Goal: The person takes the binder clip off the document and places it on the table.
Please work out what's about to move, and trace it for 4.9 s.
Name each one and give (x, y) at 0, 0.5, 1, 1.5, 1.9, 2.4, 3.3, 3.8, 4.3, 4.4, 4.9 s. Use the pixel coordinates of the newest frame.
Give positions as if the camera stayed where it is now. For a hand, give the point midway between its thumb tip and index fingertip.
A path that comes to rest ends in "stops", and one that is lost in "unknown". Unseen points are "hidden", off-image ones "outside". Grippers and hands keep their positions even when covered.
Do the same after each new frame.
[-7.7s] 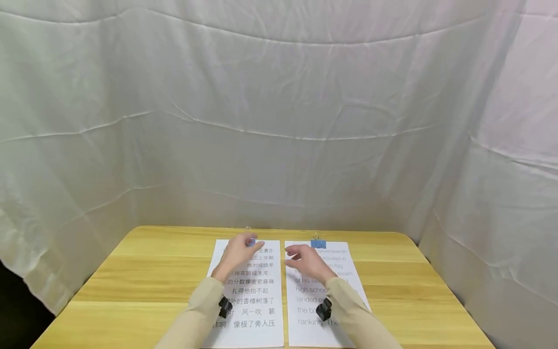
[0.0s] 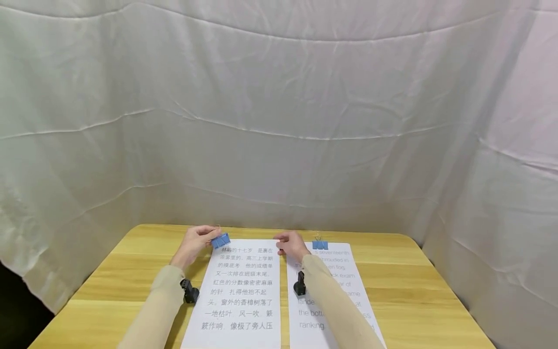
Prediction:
blue binder clip: (221, 239) (211, 238) (200, 244) (195, 247) (189, 247) (186, 252) stops
left hand: (222, 231) (211, 231) (201, 237) (194, 242) (189, 242) (189, 246) (187, 248) (186, 243) (185, 237) (185, 236) (196, 233)
right hand: (277, 242) (277, 242) (277, 242) (277, 243) (277, 242) (277, 243) (277, 242) (280, 239) (286, 238) (288, 239) (295, 242)

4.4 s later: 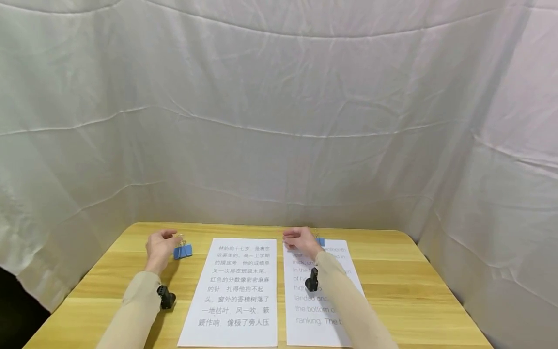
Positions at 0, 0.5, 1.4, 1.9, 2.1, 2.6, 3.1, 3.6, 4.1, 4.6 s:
left hand: (182, 235) (193, 232) (233, 233) (255, 235) (264, 236) (281, 238) (286, 239) stops
right hand: (285, 236) (292, 239) (313, 245) (321, 245) (323, 241) (326, 239) (325, 235) (326, 232) (322, 235) (323, 230)

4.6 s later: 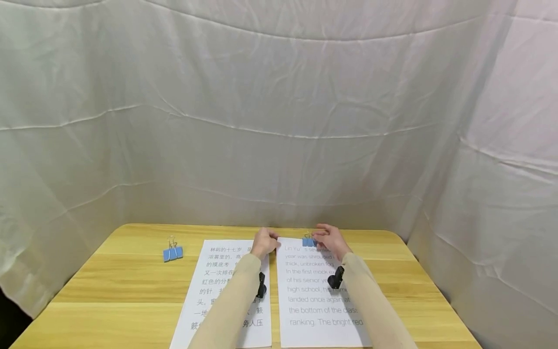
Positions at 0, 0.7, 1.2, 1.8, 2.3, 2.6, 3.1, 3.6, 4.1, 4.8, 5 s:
blue binder clip: (310, 241) (310, 241) (310, 241) (311, 242) (311, 242) (311, 242) (311, 242) (312, 241) (311, 235) (311, 229) (312, 230)
right hand: (315, 231) (313, 233) (312, 235) (309, 232) (309, 232) (310, 232) (308, 232) (309, 230) (310, 225) (313, 218) (313, 219)

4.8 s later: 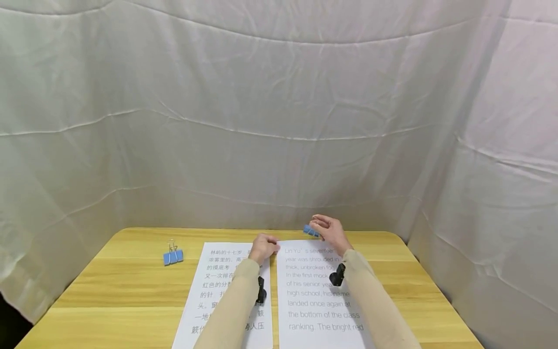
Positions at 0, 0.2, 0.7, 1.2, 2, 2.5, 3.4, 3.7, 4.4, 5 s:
blue binder clip: (311, 231) (312, 232) (317, 240) (333, 248) (347, 254) (354, 257) (361, 261) stops
right hand: (313, 220) (313, 220) (317, 229) (334, 236) (348, 242) (355, 244) (359, 248) (360, 249) (366, 234) (345, 235)

